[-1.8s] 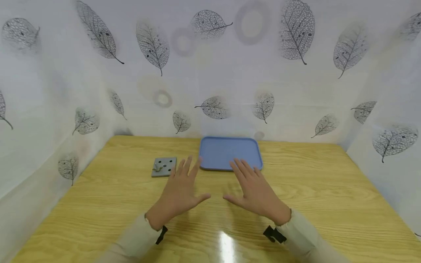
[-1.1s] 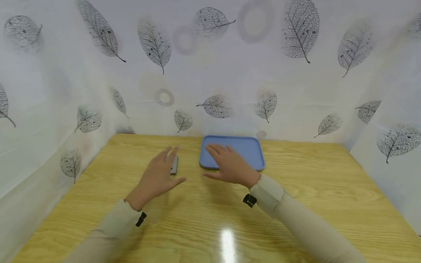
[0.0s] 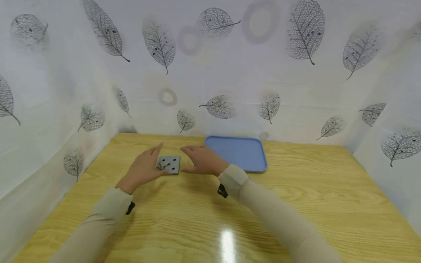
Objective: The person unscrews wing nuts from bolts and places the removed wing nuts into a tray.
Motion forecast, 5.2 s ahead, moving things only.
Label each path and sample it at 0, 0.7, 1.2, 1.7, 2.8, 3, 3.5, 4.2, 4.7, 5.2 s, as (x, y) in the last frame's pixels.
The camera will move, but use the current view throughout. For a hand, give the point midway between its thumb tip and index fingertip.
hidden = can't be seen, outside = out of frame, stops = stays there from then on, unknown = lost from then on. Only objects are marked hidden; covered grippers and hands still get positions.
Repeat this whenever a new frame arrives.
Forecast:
gray metal plate with bolt: (168, 165) (168, 165) (168, 165) (164, 165) (164, 165) (165, 165) (169, 160) (191, 161) (200, 163) (208, 168)
brass wing nut: (162, 167) (162, 167) (162, 167) (161, 167) (161, 167) (162, 167) (166, 161) (188, 164) (199, 166) (208, 170)
left hand: (164, 157) (161, 161) (162, 163) (162, 166) (162, 166) (162, 167) (166, 162) (186, 164) (197, 164) (205, 168)
right hand: (180, 160) (170, 164) (169, 166) (170, 170) (170, 168) (170, 168) (175, 162) (197, 164) (206, 164) (213, 170)

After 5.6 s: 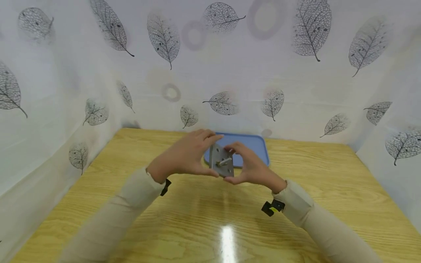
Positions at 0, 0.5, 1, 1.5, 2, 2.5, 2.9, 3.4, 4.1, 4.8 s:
gray metal plate with bolt: (222, 161) (221, 157) (223, 157) (225, 161) (230, 159) (230, 159) (229, 159) (228, 163) (229, 167) (226, 170)
brass wing nut: (220, 164) (223, 162) (230, 164) (231, 168) (236, 167) (236, 166) (235, 167) (236, 170) (235, 174) (234, 174)
left hand: (221, 156) (223, 155) (227, 161) (226, 163) (232, 164) (232, 162) (232, 160) (231, 166) (229, 170) (228, 168)
right hand: (223, 165) (223, 163) (223, 165) (223, 169) (227, 167) (226, 166) (226, 167) (225, 170) (226, 173) (235, 169)

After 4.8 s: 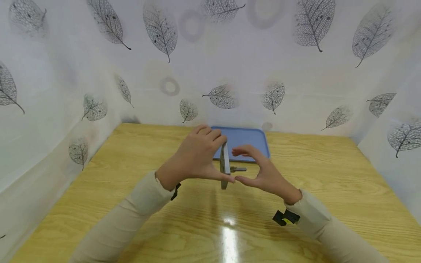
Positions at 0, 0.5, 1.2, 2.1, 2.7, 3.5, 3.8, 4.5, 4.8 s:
right hand: (234, 164) (234, 171) (232, 176) (234, 175) (232, 178) (233, 178) (234, 176) (233, 180) (232, 182)

